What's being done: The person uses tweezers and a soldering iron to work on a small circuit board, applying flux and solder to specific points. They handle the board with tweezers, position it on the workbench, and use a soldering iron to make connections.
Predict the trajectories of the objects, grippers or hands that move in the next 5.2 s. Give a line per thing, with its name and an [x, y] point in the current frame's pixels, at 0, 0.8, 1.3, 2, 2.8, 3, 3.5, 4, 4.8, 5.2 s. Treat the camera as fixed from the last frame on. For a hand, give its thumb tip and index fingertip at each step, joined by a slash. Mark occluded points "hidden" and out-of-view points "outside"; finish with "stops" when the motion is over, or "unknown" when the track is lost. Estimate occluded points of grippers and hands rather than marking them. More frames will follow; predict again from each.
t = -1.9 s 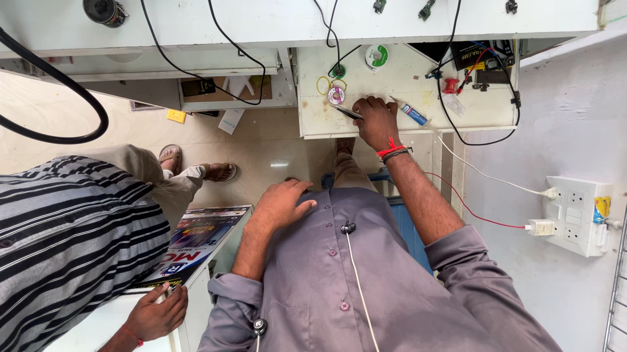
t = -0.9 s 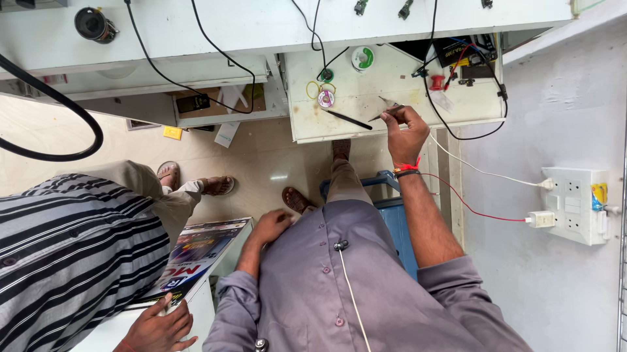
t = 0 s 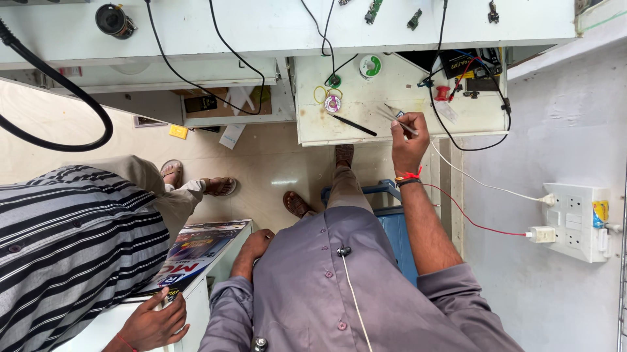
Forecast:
silver metal tweezers: [397, 121] [380, 123] [373, 117] [374, 115] [373, 114] [374, 119] [381, 119] [378, 135] [373, 143] [374, 143]
left hand: [277, 235]/[275, 234] [280, 229]/[280, 228] [284, 227]/[283, 227] [283, 227]/[283, 227] [284, 225]/[284, 224] [285, 223]/[284, 223] [286, 220]/[285, 221] [312, 166]/[313, 158] [365, 130]/[373, 119] [367, 131]/[375, 121]
right hand: [394, 121]/[401, 120] [383, 129]/[386, 121] [375, 121]/[375, 113] [379, 122]/[379, 114] [379, 118]/[378, 111] [380, 122]/[379, 115] [390, 128]/[387, 123] [389, 143]/[383, 139] [382, 149]/[377, 145] [384, 149]/[376, 147]

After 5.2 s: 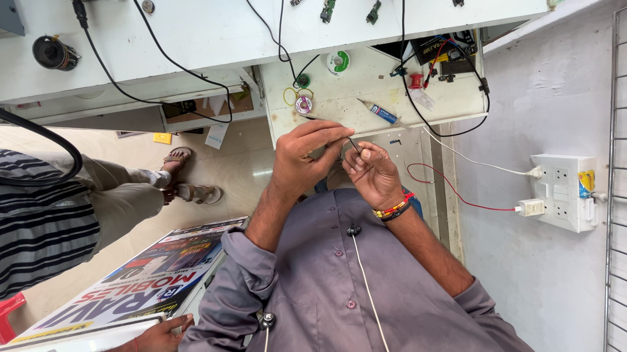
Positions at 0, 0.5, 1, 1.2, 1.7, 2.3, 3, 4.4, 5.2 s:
silver metal tweezers: [356, 147] [355, 148] [360, 143] [357, 143] [384, 148] [355, 127] [319, 118] [316, 121] [323, 120]
left hand: [344, 140]/[350, 130] [341, 141]/[346, 130] [338, 140]/[341, 129] [324, 130]/[325, 122] [312, 127]/[308, 127] [294, 174]/[289, 171] [271, 226]/[269, 229] stops
right hand: [366, 152]/[358, 150] [366, 154]/[358, 152] [373, 153]/[366, 147] [370, 152]/[365, 144] [386, 154]/[387, 145] [356, 125]/[358, 119] [321, 117]/[315, 112] [315, 125]/[313, 119] [325, 120]/[323, 115]

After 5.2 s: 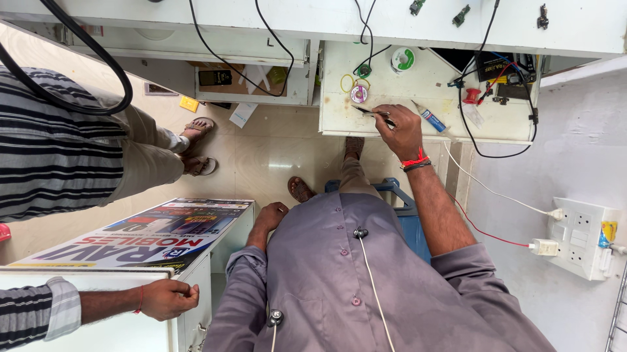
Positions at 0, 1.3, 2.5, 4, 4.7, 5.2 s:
silver metal tweezers: [375, 115] [411, 123] [523, 155] [503, 112] [501, 125] [450, 119]
small circuit board with metal connector: [501, 100] [501, 100] [501, 100] [499, 109] [497, 120] [438, 115]
left hand: [288, 210]/[287, 211] [379, 130]/[381, 111] [415, 131]/[409, 128] [377, 139]/[371, 138] [377, 137]/[371, 136] [382, 133]/[379, 129]
right hand: [377, 116]/[376, 110] [416, 121]/[413, 118] [542, 158]/[530, 155] [492, 110]/[510, 108] [495, 123]/[502, 120] [444, 118]/[448, 111]

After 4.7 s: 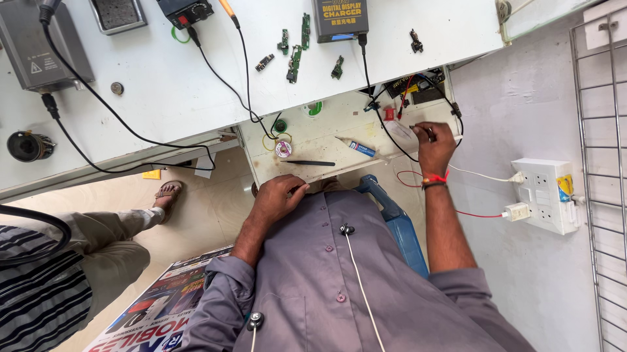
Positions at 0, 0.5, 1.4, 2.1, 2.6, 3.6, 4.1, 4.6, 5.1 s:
silver metal tweezers: [419, 130] [369, 145] [349, 163] [354, 167] [355, 173] [349, 154] [361, 99] [322, 90] [315, 85]
small circuit board with metal connector: [413, 128] [356, 146] [313, 164] [311, 164] [311, 164] [281, 145] [270, 168] [278, 171] [274, 175]
small dark green circuit board: [337, 67] [337, 67] [337, 67] [337, 67] [337, 67] [337, 67] [337, 67] [304, 70] [305, 65]
left hand: [307, 188]/[303, 187] [308, 186]/[305, 181] [302, 168]/[301, 158] [300, 171]/[300, 163] [300, 172]/[298, 165] [276, 154]/[274, 146] [268, 173]/[265, 167] [270, 178]/[268, 172] [268, 180]/[266, 174]
right hand: [414, 130]/[418, 126] [363, 146]/[365, 138] [325, 166]/[325, 156] [324, 164]/[324, 157] [324, 163]/[326, 160] [353, 145]/[339, 150] [354, 98]/[360, 90] [314, 92]/[319, 80] [311, 88]/[314, 78]

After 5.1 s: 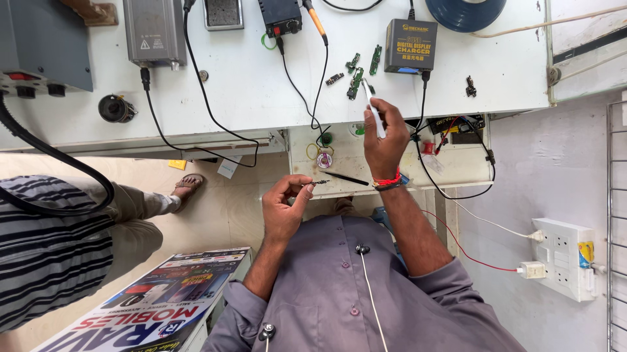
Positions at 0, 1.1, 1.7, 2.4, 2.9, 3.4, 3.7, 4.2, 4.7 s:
silver metal tweezers: [373, 109] [381, 92] [387, 77] [376, 78] [386, 113] [379, 111] [357, 97] [355, 107] [371, 124]
small dark green circuit board: [370, 89] [364, 88] [364, 88] [364, 88] [364, 88] [361, 83] stops
narrow green circuit board: [375, 60] [374, 58] [374, 58] [363, 67] [366, 74] stops
tiny black and copper circuit board: [335, 78] [335, 78] [335, 78] [335, 78] [335, 78] [335, 78] [335, 78] [344, 89] [343, 92]
right hand: [369, 110]/[373, 103] [379, 95]/[381, 85] [384, 80]/[386, 73] [374, 75]/[375, 67] [384, 109]/[385, 101] [380, 110]/[381, 104] [357, 103]/[358, 93] [357, 107]/[356, 100] [372, 127]/[373, 119]

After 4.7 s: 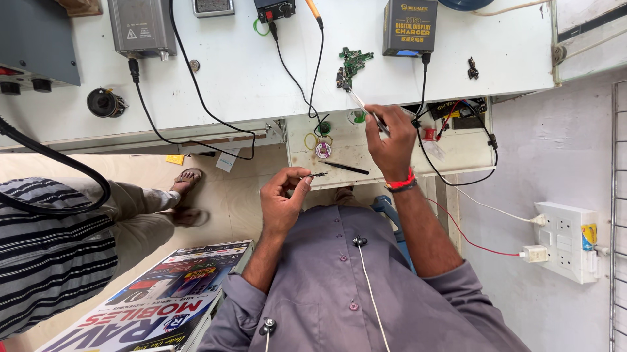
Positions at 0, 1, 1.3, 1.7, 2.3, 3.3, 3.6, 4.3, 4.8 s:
silver metal tweezers: [368, 111] [516, 88] [505, 79] [504, 75] [500, 72] [415, 63] [400, 121] [389, 130] [348, 144]
small circuit board with metal connector: [316, 175] [317, 171] [319, 171] [315, 171] [314, 170] [311, 173] [305, 171] [318, 175] [329, 165]
small black circuit board: [472, 68] [472, 68] [472, 68] [465, 68] [455, 70] [360, 68] stops
left hand: [308, 179]/[306, 173] [308, 176]/[307, 169] [310, 176]/[308, 170] [306, 176]/[304, 170] [305, 175]/[304, 170] [303, 178]/[300, 172] [307, 174]/[306, 168] [311, 180]/[313, 173] [318, 174]/[318, 166]
right hand: [369, 115]/[369, 106] [526, 84]/[516, 86] [513, 73]/[504, 78] [511, 68]/[502, 73] [511, 62]/[499, 70] [415, 65]/[414, 60] [400, 128]/[401, 117] [381, 131]/[378, 122] [338, 168]/[339, 153]

